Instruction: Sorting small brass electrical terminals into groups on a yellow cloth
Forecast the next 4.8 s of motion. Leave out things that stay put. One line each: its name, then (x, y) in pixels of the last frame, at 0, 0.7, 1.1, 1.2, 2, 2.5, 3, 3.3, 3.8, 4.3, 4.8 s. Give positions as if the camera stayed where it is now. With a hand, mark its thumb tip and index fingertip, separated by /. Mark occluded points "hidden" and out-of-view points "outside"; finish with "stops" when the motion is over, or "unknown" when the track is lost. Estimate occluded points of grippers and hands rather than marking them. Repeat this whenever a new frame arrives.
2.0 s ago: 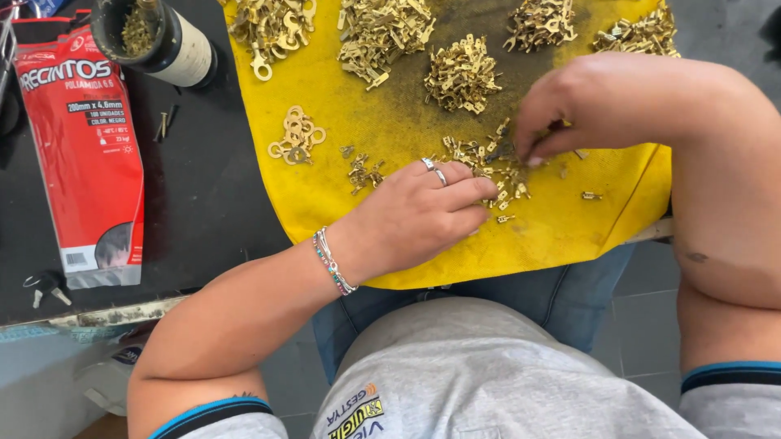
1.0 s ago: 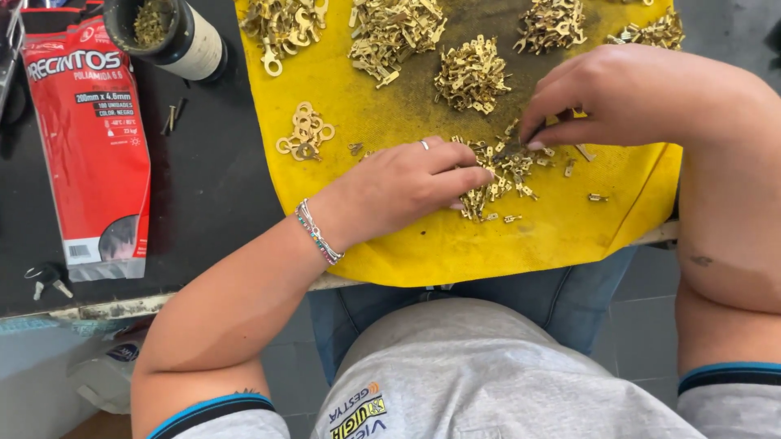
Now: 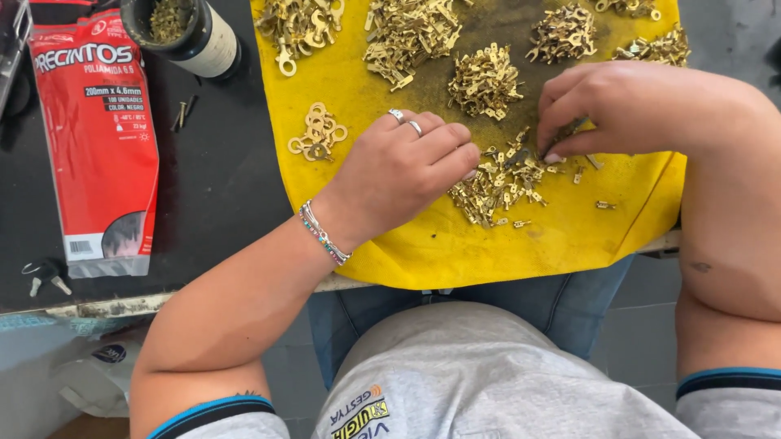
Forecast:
dark metal ring terminal: (520, 156) (545, 117) (563, 90) (563, 90) (546, 100) hidden hidden hidden (529, 134) (394, 120) (290, 110)
left hand: (471, 152)/(466, 155) (463, 147)/(461, 148) (461, 179)/(477, 169) (463, 178)/(475, 170) (476, 147)/(486, 151) (486, 146)/(494, 148) (484, 129)/(498, 122) (472, 120)/(483, 118) (483, 120)/(507, 122) (466, 113)/(475, 126) (195, 101)/(205, 103)
right hand: (551, 161)/(543, 158) (529, 161)/(519, 152) (623, 86)/(609, 75) (604, 97)/(591, 77) (559, 117)/(558, 97) (551, 108)/(547, 99) (558, 151)/(542, 145) (556, 154)/(547, 149) (544, 140)/(536, 126) (534, 124)/(521, 108) (544, 132)/(526, 117)

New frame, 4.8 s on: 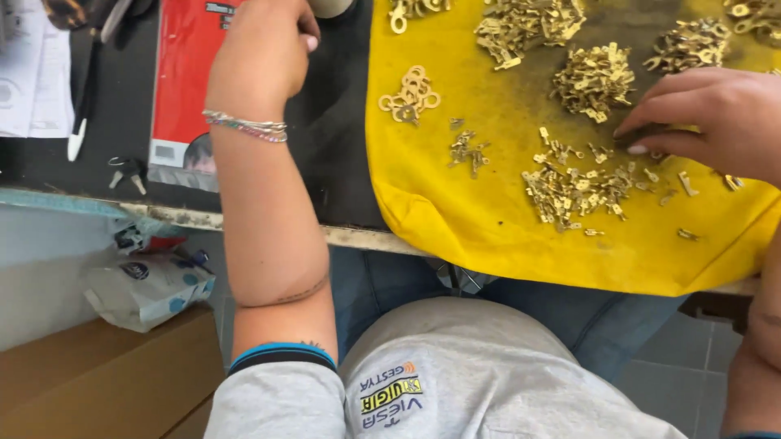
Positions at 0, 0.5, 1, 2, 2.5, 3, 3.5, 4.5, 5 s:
dark metal ring terminal: (395, 69) (313, 46) stops
left hand: (307, 42)/(314, 46) (314, 57)/(301, 37) (491, 148)/(504, 106) (484, 126)/(491, 122) (454, 137)/(472, 104) (469, 182)/(473, 151) (491, 189)/(503, 155) (520, 216)/(564, 180) (517, 215)/(567, 176)
right hand: (639, 149)/(622, 130) (639, 135)/(630, 130) (602, 134)/(605, 117) (572, 159)/(571, 129) (568, 166)/(570, 146) (774, 93)/(780, 86) (735, 132)/(739, 121) (643, 202)/(619, 177) (643, 207)/(615, 191)

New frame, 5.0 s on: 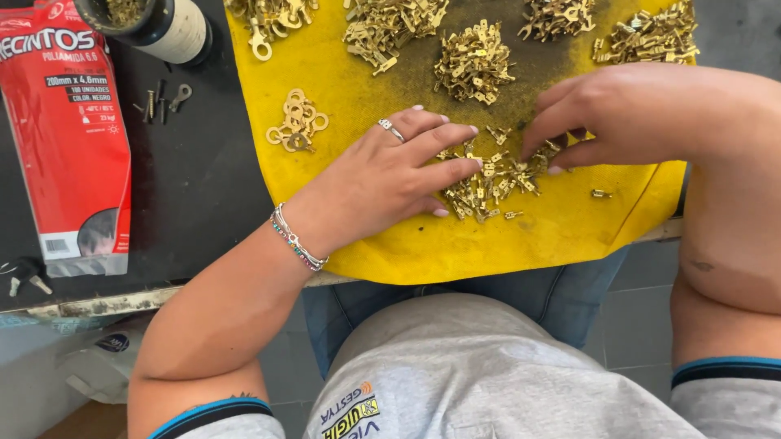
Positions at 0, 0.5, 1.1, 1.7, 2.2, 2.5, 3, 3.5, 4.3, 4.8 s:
bunch of small brass spade terminals: (492, 180) (491, 186) (483, 187) (471, 184) (471, 182) (468, 186) (463, 189) (464, 191) (461, 187) (461, 185)
left hand: (439, 211)/(470, 165) (441, 225)/(470, 195) (425, 212)/(456, 174) (416, 185)/(434, 179) (416, 177)/(412, 180) (420, 189)/(423, 170) (405, 143)/(411, 146) (450, 170)/(439, 146) (366, 169)/(344, 154) (431, 174)/(419, 166)
right hand: (556, 174)/(528, 162) (557, 190)/(521, 176) (534, 206)/(500, 188) (523, 207)/(488, 187) (523, 189)/(485, 167) (501, 172)/(475, 162) (467, 161)/(463, 158) (463, 146)/(462, 136) (481, 193)/(460, 177) (490, 211)/(482, 187)

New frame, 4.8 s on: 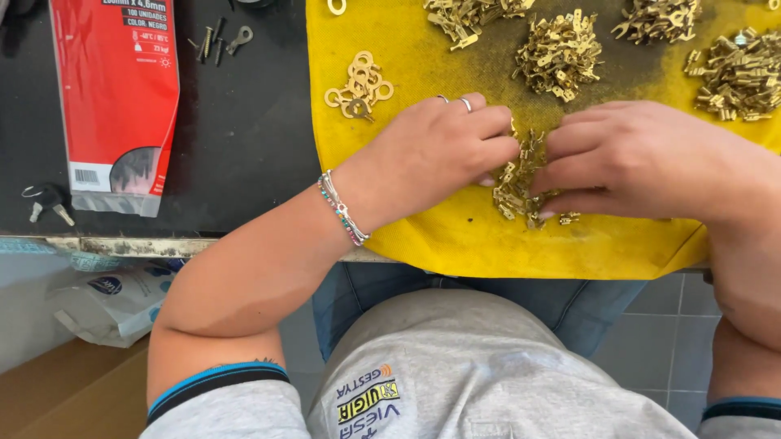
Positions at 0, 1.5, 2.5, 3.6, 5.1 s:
bunch of small brass spade terminals: (522, 183) (532, 181) (540, 183) (540, 177) (576, 175)
left hand: (488, 166)/(481, 156) (473, 211)/(507, 166) (492, 194)/(503, 166) (476, 185)/(522, 141) (521, 120)/(534, 102)
right hand: (546, 214)/(541, 188) (570, 224)/(557, 192) (594, 216)/(582, 186) (576, 227)/(574, 220) (691, 112)/(696, 96)

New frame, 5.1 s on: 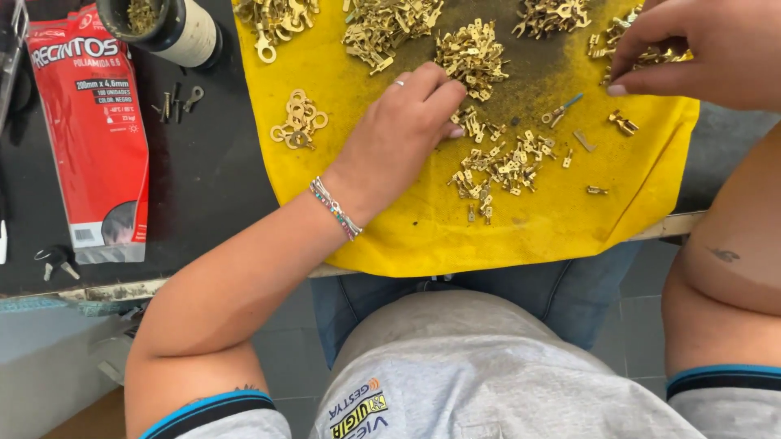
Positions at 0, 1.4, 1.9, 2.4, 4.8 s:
left hand: (446, 126)/(447, 109) (502, 125)/(471, 71) (481, 81)/(473, 53) (464, 119)/(447, 70) (472, 145)/(488, 102)
right hand: (616, 90)/(620, 74) (618, 90)/(619, 75) (620, 91)/(618, 76) (618, 97)/(618, 81) (626, 71)/(628, 66)

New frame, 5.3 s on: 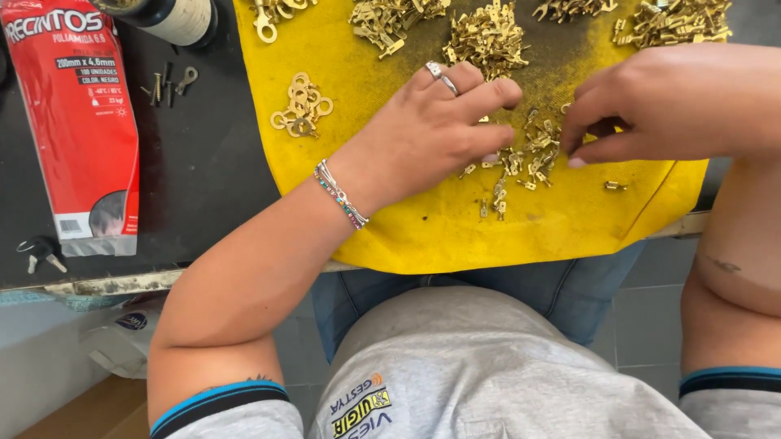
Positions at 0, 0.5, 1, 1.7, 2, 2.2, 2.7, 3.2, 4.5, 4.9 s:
bunch of small brass spade terminals: (527, 155) (519, 152) (512, 148) (507, 145) (506, 144) (499, 148) (508, 122) (496, 107) (502, 94) (502, 86)
left hand: (490, 138)/(495, 143) (474, 140)/(495, 134) (450, 161)/(485, 115) (471, 145)/(478, 143) (458, 176)/(457, 131) (487, 180)/(484, 131) (505, 157)/(512, 155) (469, 81)/(484, 81) (482, 165)/(493, 114) (478, 162)/(499, 96)
right hand: (580, 164)/(575, 158) (567, 149)/(565, 139) (532, 136)/(540, 113) (558, 181)/(556, 166) (551, 189)/(563, 171) (524, 145)/(543, 126) (586, 136)/(577, 118) (552, 132)/(555, 111) (543, 203)/(549, 174) (514, 210)/(505, 172)

